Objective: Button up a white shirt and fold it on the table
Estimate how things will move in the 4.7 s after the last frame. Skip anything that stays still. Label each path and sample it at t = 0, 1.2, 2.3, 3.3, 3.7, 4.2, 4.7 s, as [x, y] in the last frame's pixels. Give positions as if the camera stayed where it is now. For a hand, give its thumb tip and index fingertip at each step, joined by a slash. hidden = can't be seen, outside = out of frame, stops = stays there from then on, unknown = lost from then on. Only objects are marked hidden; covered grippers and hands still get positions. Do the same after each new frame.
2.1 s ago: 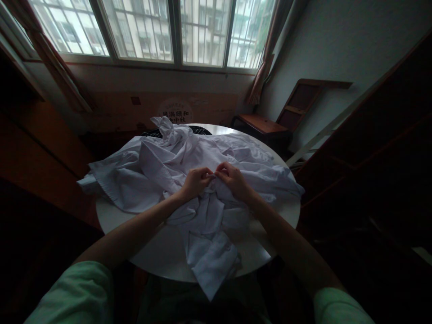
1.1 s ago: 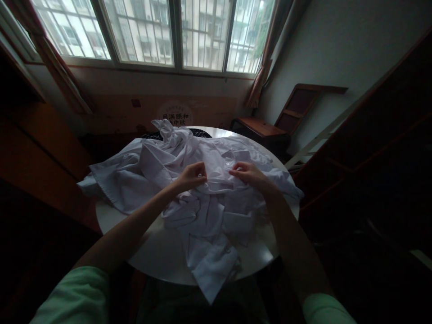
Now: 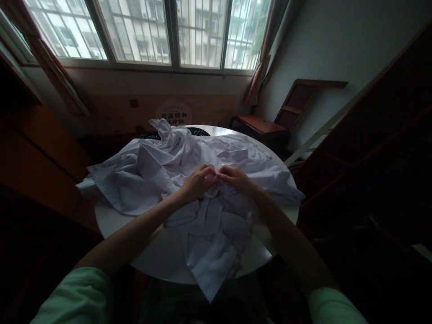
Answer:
left hand: [218, 181]/[216, 177] [218, 179]/[217, 182] [215, 180]/[215, 179] [195, 178]/[198, 169] [217, 171]/[219, 168] [214, 172]/[219, 172] [220, 177]/[220, 173]
right hand: [217, 175]/[219, 178] [216, 176]/[220, 177] [213, 174]/[215, 175] [237, 165]/[241, 163] [221, 167]/[223, 170] [218, 171]/[221, 173] [219, 171]/[220, 172]

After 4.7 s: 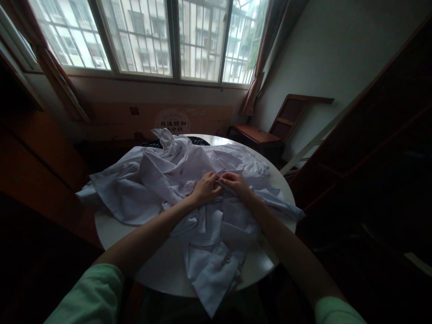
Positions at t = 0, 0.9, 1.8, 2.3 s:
left hand: [220, 186]/[220, 181] [222, 187]/[219, 186] [220, 178]/[214, 179] [193, 170]/[195, 169]
right hand: [219, 180]/[220, 181] [221, 180]/[223, 182] [232, 173]/[235, 175] [240, 180]/[250, 172]

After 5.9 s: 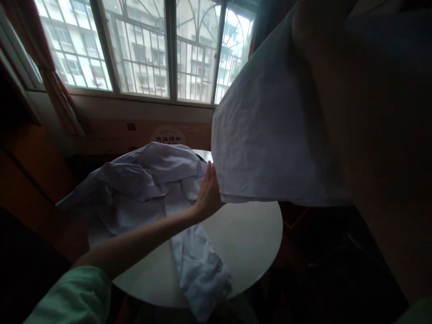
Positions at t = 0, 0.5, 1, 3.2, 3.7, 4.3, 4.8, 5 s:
white button-up shirt: [283, 135] [256, 171] [226, 210] [213, 217] [215, 223] stops

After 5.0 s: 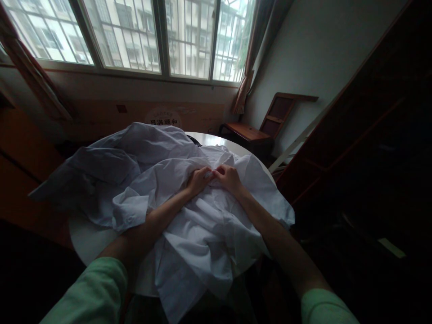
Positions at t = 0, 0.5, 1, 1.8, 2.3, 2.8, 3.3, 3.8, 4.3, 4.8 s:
left hand: [214, 175]/[212, 174] [214, 171]/[214, 171] [215, 174]/[214, 172] [203, 146]/[199, 142] [210, 179]/[210, 177] [215, 180]/[212, 179] [216, 180]/[213, 181] [217, 178]/[212, 180] [213, 180]/[211, 182] [218, 180]/[213, 182]
right hand: [213, 172]/[216, 174] [214, 169]/[216, 172] [213, 170]/[215, 173] [232, 153]/[233, 153] [216, 178]/[216, 179] stops

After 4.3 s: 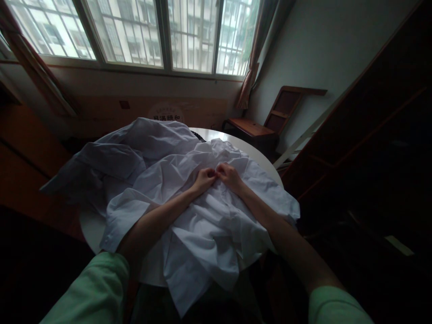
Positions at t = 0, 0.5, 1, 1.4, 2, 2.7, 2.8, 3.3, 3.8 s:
white button-up shirt: [213, 202] [213, 202] [216, 195] [211, 198] [213, 200] [214, 202] [214, 202] [214, 201] [216, 191]
left hand: [218, 176]/[216, 178] [223, 176]/[218, 178] [205, 147]/[202, 149] [209, 152]/[200, 150] [226, 178]/[220, 181] [221, 180]/[220, 183] [221, 180]/[220, 183] [221, 179]/[219, 183] [202, 146]/[200, 150]
right hand: [217, 173]/[218, 174] [219, 171]/[220, 173] [240, 152]/[242, 150] [220, 177]/[222, 175] [224, 175]/[225, 177] [223, 174]/[224, 176] [222, 173]/[224, 176] [220, 173]/[225, 177] [235, 149]/[243, 147]

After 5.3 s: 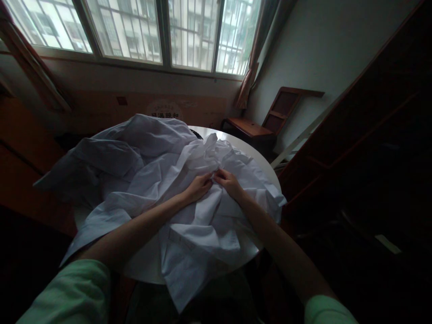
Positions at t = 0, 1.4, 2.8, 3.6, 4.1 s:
white button-up shirt: [209, 196] [206, 186] [199, 177] [202, 179] [204, 174]
left hand: [211, 182]/[215, 181] [199, 144]/[192, 151] [170, 198]/[170, 199] [206, 166]/[202, 170] [202, 166]/[195, 169]
right hand: [214, 177]/[215, 179] [215, 180]/[214, 173] [231, 166]/[224, 166] [196, 182]/[196, 182] [240, 158]/[248, 164]

